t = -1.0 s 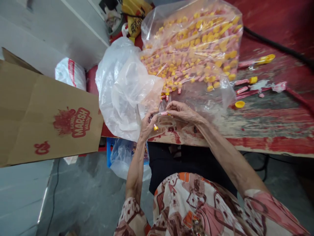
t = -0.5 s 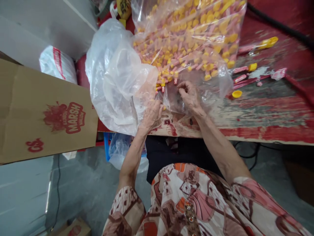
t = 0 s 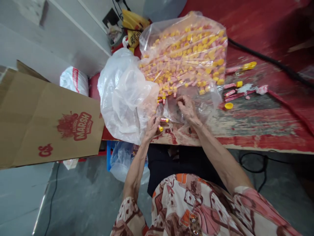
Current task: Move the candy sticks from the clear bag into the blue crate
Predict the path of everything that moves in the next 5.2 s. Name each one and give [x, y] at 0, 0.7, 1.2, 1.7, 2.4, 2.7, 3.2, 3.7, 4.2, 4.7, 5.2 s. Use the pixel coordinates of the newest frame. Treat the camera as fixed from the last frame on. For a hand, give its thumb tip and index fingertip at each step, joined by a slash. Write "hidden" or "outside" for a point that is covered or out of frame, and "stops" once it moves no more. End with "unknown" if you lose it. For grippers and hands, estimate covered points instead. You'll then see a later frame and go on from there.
pink candy stick with yellow cap: [159, 128] [162, 124] [165, 124] [168, 113] [173, 119] [176, 122] [179, 126] [177, 124] stops
pink candy stick with yellow cap: [164, 121] [161, 116] [164, 119] [176, 108] stops
left hand: [160, 114]/[160, 119] [160, 117]/[159, 116] [165, 118]/[164, 117] [165, 106]/[159, 99] [174, 126]/[177, 120] [177, 126]/[180, 126] [178, 125]/[181, 125] [177, 122]/[177, 122] stops
right hand: [179, 102]/[175, 101] [177, 103]/[174, 102] [177, 103]/[174, 102] [184, 95]/[181, 95] unknown

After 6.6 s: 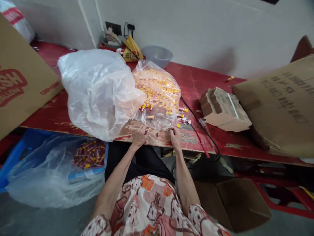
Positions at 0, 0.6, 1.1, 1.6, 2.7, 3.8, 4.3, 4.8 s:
left hand: [148, 128]/[149, 129] [148, 128]/[148, 127] [149, 126]/[148, 126] [151, 126]/[149, 127] [151, 126]/[155, 122] [104, 142]/[108, 139] [145, 120]/[146, 113] [151, 124]/[154, 120]

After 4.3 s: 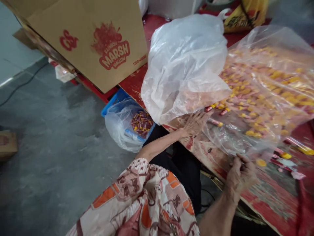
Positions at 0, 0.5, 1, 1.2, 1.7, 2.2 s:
left hand: [204, 121]/[211, 113] [208, 129]/[216, 126] [212, 127]/[214, 127] [213, 134]/[215, 132] [202, 130]/[207, 132] [153, 111]/[157, 110]
right hand: [235, 158]/[233, 154] [235, 159]/[235, 156] [235, 159]/[235, 156] [235, 159]/[235, 155] [236, 158]/[236, 155] [223, 145]/[220, 145]

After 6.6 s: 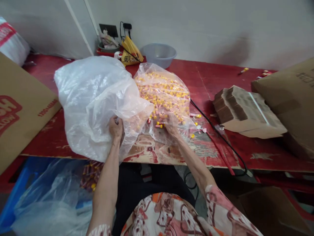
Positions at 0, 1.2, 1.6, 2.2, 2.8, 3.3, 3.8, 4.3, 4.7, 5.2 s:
pink candy stick with yellow cap: [159, 126] [147, 135] [156, 138] [158, 136] [158, 152] [149, 153] [140, 153] [147, 158] [152, 162] [148, 163]
pink candy stick with yellow cap: hidden [159, 125] [159, 125] [159, 125] [159, 125] [158, 127] [157, 140] [159, 144] [164, 147] [158, 148]
left hand: [119, 118]/[118, 117] [147, 135]/[146, 134] [156, 138]/[154, 137] [160, 134]/[157, 134] [158, 149]/[159, 150] [132, 143]/[131, 140] [147, 140]/[145, 139] [156, 145]/[154, 144] [162, 147]/[159, 146] [157, 148]/[154, 147]
right hand: [165, 117]/[163, 115] [151, 133]/[150, 135] [169, 133]/[164, 135] [172, 133]/[166, 131] [164, 133]/[161, 128] [158, 127]/[157, 126] [159, 137]/[157, 138] [161, 132]/[155, 136] [165, 126]/[152, 136] [169, 126]/[160, 131]

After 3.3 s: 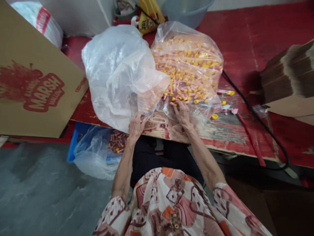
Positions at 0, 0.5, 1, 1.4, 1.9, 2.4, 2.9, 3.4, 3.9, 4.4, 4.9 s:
pink candy stick with yellow cap: [161, 128] [152, 127] [158, 132] [163, 136] [159, 136] hidden hidden hidden [159, 125] [128, 141] hidden
pink candy stick with yellow cap: [173, 104] [170, 117] [171, 121] [176, 124] [170, 124] hidden hidden hidden [159, 120] [128, 137] hidden
left hand: [146, 118]/[145, 116] [159, 116]/[158, 115] [168, 121]/[166, 120] [173, 123]/[171, 123] [168, 123]/[166, 123] [165, 119]/[164, 118] [165, 118]/[164, 116] [167, 118]/[165, 119] [156, 116]/[156, 119] [122, 133]/[124, 136] [127, 114]/[129, 113]
right hand: [173, 104]/[172, 103] [172, 113]/[171, 114] [175, 107]/[169, 113] [180, 101]/[165, 113] [185, 103]/[175, 108] [182, 110]/[178, 111] [183, 110]/[179, 113] [183, 111]/[180, 113] [182, 112]/[180, 113] stops

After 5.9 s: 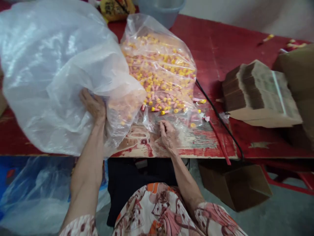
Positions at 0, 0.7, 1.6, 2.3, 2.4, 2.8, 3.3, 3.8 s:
pink candy stick with yellow cap: [164, 112] [164, 112] [158, 117] [154, 121] [151, 123] [151, 124] [149, 126] hidden
left hand: [95, 95]/[87, 88] [101, 100]/[98, 100] [96, 111]/[93, 109] [145, 126]/[140, 113] [150, 129]/[146, 114] [143, 120]/[137, 117] [144, 125]/[140, 123] [147, 133]/[146, 132]
right hand: [161, 123]/[157, 124] [163, 115]/[160, 106] [157, 119]/[155, 115] [156, 121]/[153, 121] [155, 123]/[152, 122] [154, 125]/[153, 123] [162, 117]/[160, 117] [165, 114]/[162, 115]

